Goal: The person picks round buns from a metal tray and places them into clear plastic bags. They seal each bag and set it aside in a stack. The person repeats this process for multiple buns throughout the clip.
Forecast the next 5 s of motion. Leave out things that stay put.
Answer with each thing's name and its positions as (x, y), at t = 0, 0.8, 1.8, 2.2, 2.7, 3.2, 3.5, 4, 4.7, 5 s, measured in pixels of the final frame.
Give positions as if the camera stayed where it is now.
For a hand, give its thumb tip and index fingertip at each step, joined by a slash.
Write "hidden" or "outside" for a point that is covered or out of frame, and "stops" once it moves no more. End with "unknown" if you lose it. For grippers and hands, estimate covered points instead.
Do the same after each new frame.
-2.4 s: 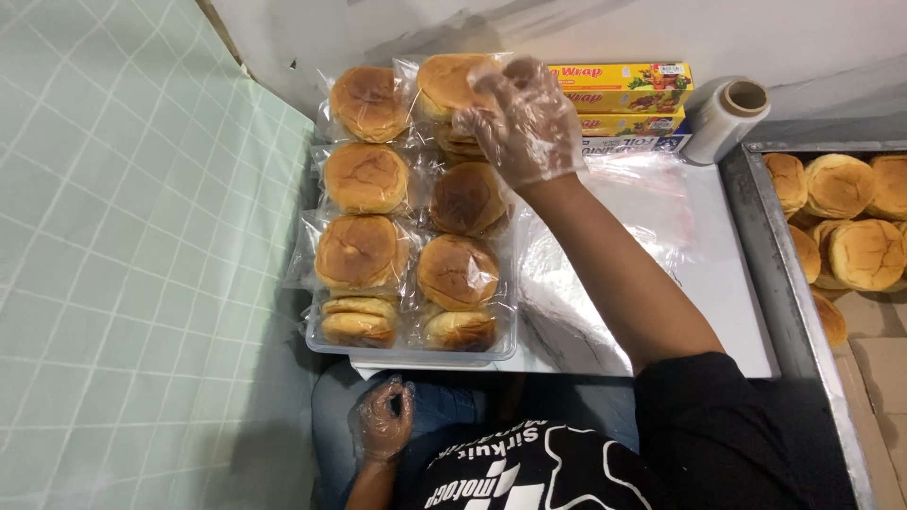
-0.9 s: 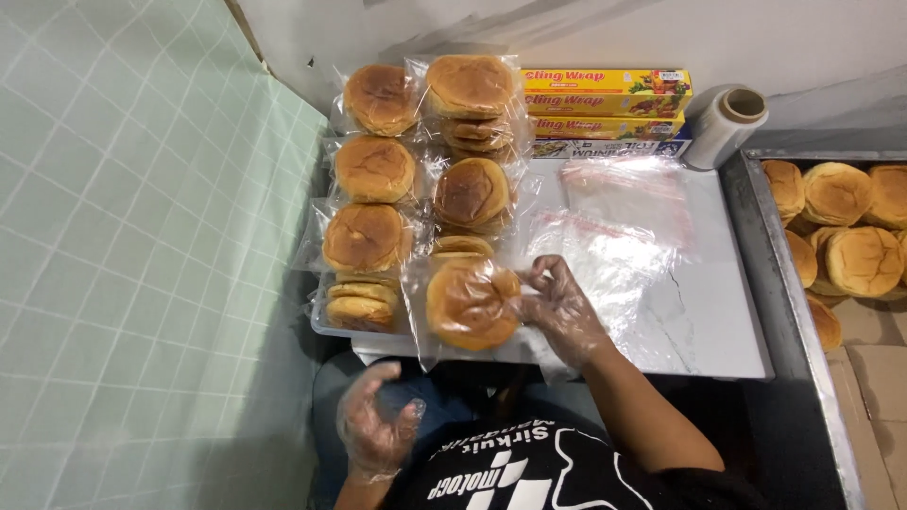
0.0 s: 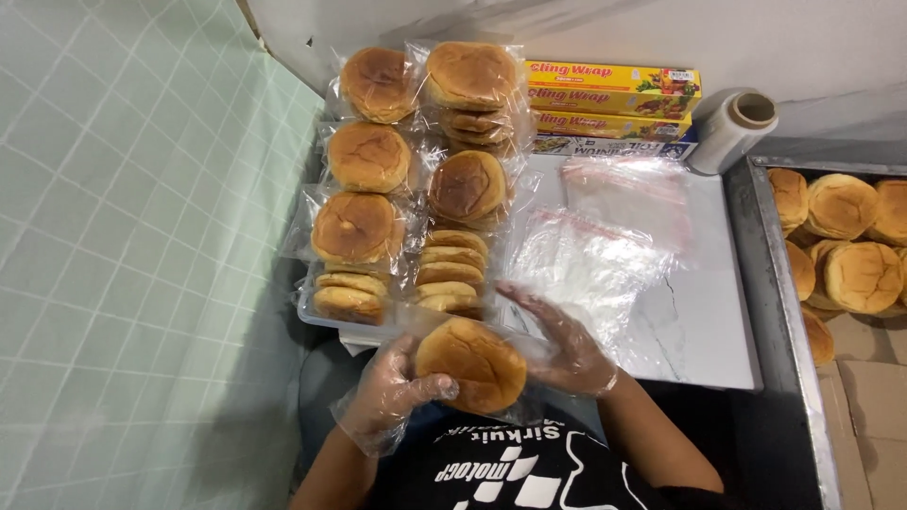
bun in clear plastic bag: (471, 366) (481, 366) (335, 70) (370, 61) (372, 64) (372, 64) (372, 64) (372, 64) hidden hidden
bun in clear plastic bag: (357, 229) (357, 229) (357, 229) (357, 229) (357, 229) (354, 232) (348, 235) (284, 125) (372, 49) (378, 51)
left hand: (452, 379)/(448, 329) (465, 379)/(465, 330) (317, 50)/(314, 74) (355, 43)/(329, 55) (361, 184)/(307, 163) (348, 238)/(299, 219) (342, 245)/(303, 219) (275, 127)/(219, 112) (359, 22)/(323, 22) outside
right hand: (504, 365)/(529, 298) (523, 377)/(504, 366) (580, 333)/(571, 326) (581, 331)/(573, 323) (581, 329)/(576, 322) (575, 335)/(569, 327) (575, 336)/(568, 327) (575, 329)/(569, 320) stops

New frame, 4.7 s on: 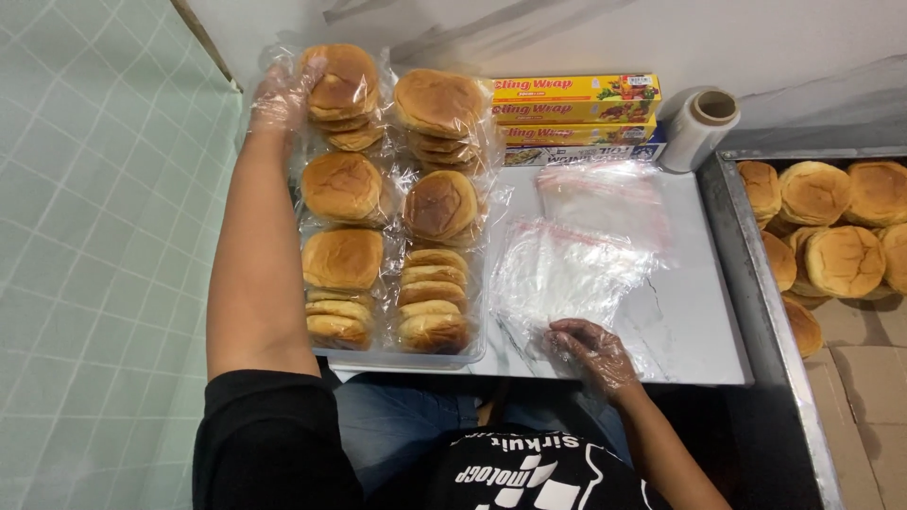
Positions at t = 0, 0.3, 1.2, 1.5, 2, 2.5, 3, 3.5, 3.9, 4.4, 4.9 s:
left hand: (323, 57)/(291, 59) (273, 41)/(200, 45) (466, 250)/(451, 195) (492, 239)/(497, 211) (472, 255)/(482, 214) (310, 202)/(297, 184) (390, 325)/(352, 349) (507, 399)/(493, 384) (521, 409)/(503, 381) (531, 407)/(537, 390) (568, 333)/(562, 287)
right hand: (560, 336)/(553, 329) (560, 336)/(552, 331) (565, 330)/(559, 318) (566, 331)/(561, 318) (566, 329)/(560, 317) (569, 328)/(562, 317) (565, 332)/(559, 324) (564, 329)/(555, 322) (563, 327)/(555, 319) (561, 330)/(554, 321) (571, 317)/(570, 299)

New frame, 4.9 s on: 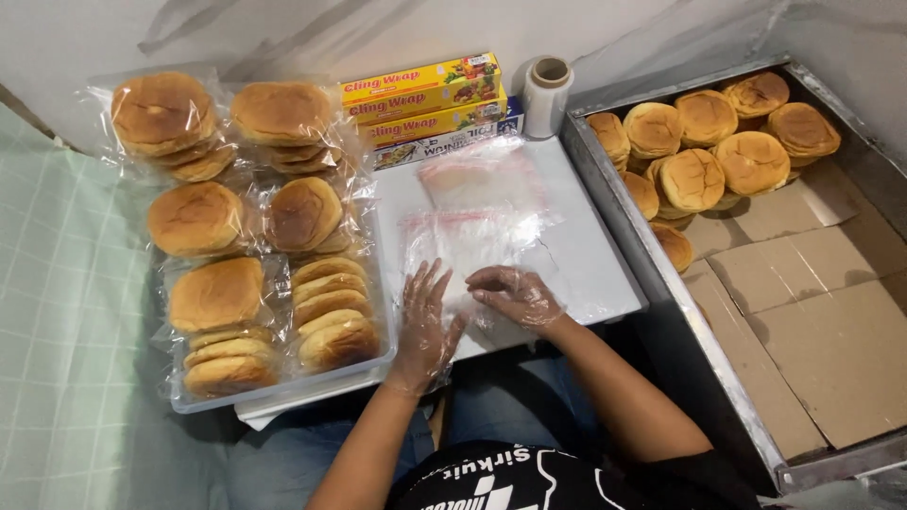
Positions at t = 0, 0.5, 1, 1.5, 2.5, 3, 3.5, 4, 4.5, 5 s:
clear plastic bag: hidden hidden (466, 278) (466, 278) (472, 278) (481, 273) (473, 333) (492, 363) (524, 383) (525, 382)
left hand: (468, 312)/(450, 270) (456, 304)/(436, 265) (451, 314)/(440, 268) (451, 316)/(442, 272) (439, 299)/(444, 281) (460, 310)/(434, 277) (405, 328)/(453, 295) (422, 348)/(454, 303) (442, 376)/(499, 402) (453, 368)/(455, 328)
right hand: (469, 296)/(464, 280) (469, 322)/(450, 282) (474, 313)/(450, 283) (475, 307)/(449, 283) (484, 253)/(474, 247) (523, 220)/(524, 219) (510, 399)/(490, 386) (519, 392)/(509, 380) (571, 399)/(582, 396) (599, 388)/(608, 380)

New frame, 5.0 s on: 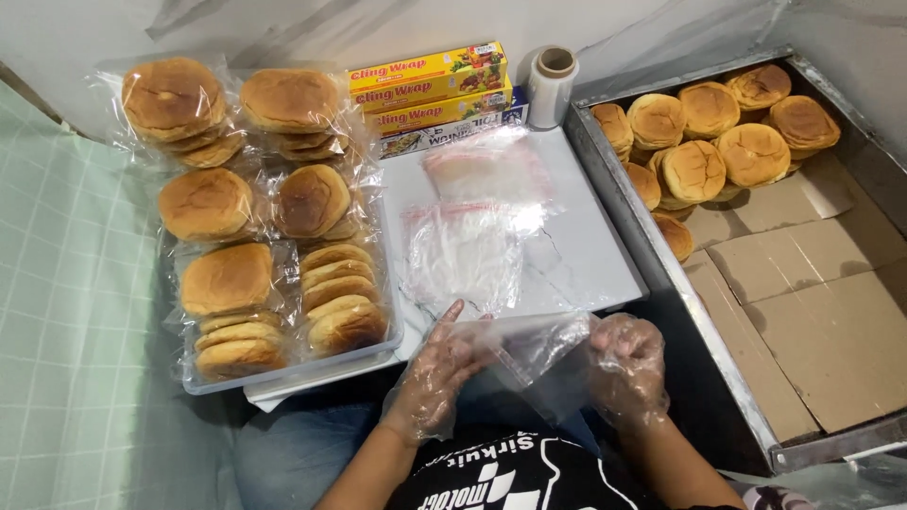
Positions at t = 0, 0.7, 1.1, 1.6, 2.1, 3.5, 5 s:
clear plastic bag: (531, 357) (492, 373) (494, 381) (487, 381) (489, 378) (488, 373) (482, 375)
left hand: (461, 344)/(462, 307) (464, 351)/(477, 343) (469, 352)/(475, 341) (468, 358)/(469, 344) (456, 354)/(454, 343) (457, 346)/(458, 335) (458, 352)/(436, 335)
right hand: (604, 360)/(613, 353) (515, 374)/(517, 314) (502, 360)/(514, 308) (504, 337)/(490, 314) (503, 352)/(496, 305) (497, 346)/(496, 323) (480, 348)/(487, 340)

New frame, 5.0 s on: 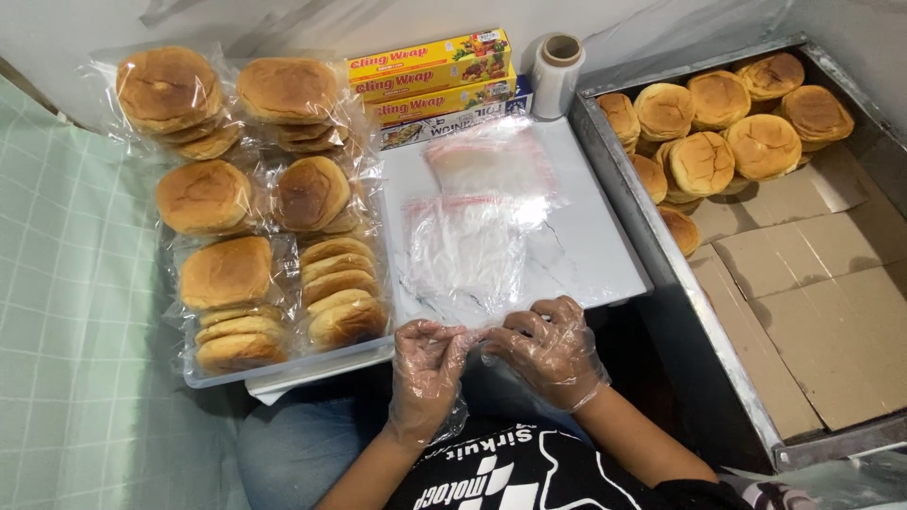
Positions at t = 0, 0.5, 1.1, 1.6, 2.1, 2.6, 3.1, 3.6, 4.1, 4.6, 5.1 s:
clear plastic bag: (485, 368) (481, 366) (482, 326) (482, 293) (480, 252) (480, 257) (481, 254) (481, 256) (480, 256) (480, 257) (493, 261)
round golden bun: hidden hidden hidden hidden hidden hidden hidden hidden (724, 189) (501, 306) (494, 266)
left hand: (460, 346)/(439, 329) (466, 347)/(450, 337) (436, 353)/(463, 330) (518, 390)/(527, 383) (500, 306)/(506, 277) (467, 292)/(479, 272) (463, 284)/(473, 259) (463, 286)/(469, 256) (462, 286)/(468, 254) (462, 285)/(470, 254) (510, 329)/(520, 293)
right hand: (483, 342)/(490, 334) (474, 368)/(466, 356) (483, 388)/(447, 348) (458, 319)/(443, 283) (471, 266)/(449, 240) (500, 343)/(487, 328) (697, 191)/(720, 214) (675, 243)/(688, 234) (730, 196)/(747, 179) (518, 299)/(512, 289) (512, 300)/(512, 277)

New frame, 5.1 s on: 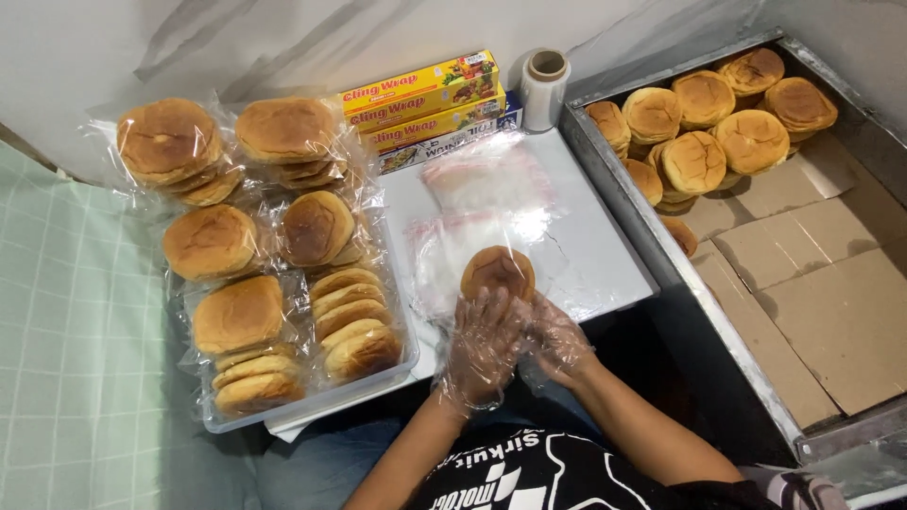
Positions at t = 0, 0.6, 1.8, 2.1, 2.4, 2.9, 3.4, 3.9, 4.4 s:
clear plastic bag: (496, 276) (519, 304) (490, 348) (499, 348) (467, 337) (483, 334) (511, 349) (490, 341) (502, 307)
round golden bun: (497, 280) (525, 307) (490, 343) (486, 351) (457, 333) (480, 331) (519, 363) (495, 356) (502, 311)
left hand: (520, 343)/(526, 307) (458, 335)/(395, 287) (493, 359)/(495, 323) (490, 361)/(498, 333) (440, 336)/(457, 313) (464, 338)/(465, 304) (472, 325)/(479, 324) (436, 319)/(450, 323) (455, 309)/(458, 311)
right hand: (518, 312)/(516, 290) (549, 331)/(540, 298) (528, 355)/(521, 318) (535, 351)/(524, 329) (683, 308)/(644, 251) (535, 301)/(504, 287) (548, 315)/(522, 295) (518, 331)/(518, 283) (549, 279)/(541, 278)

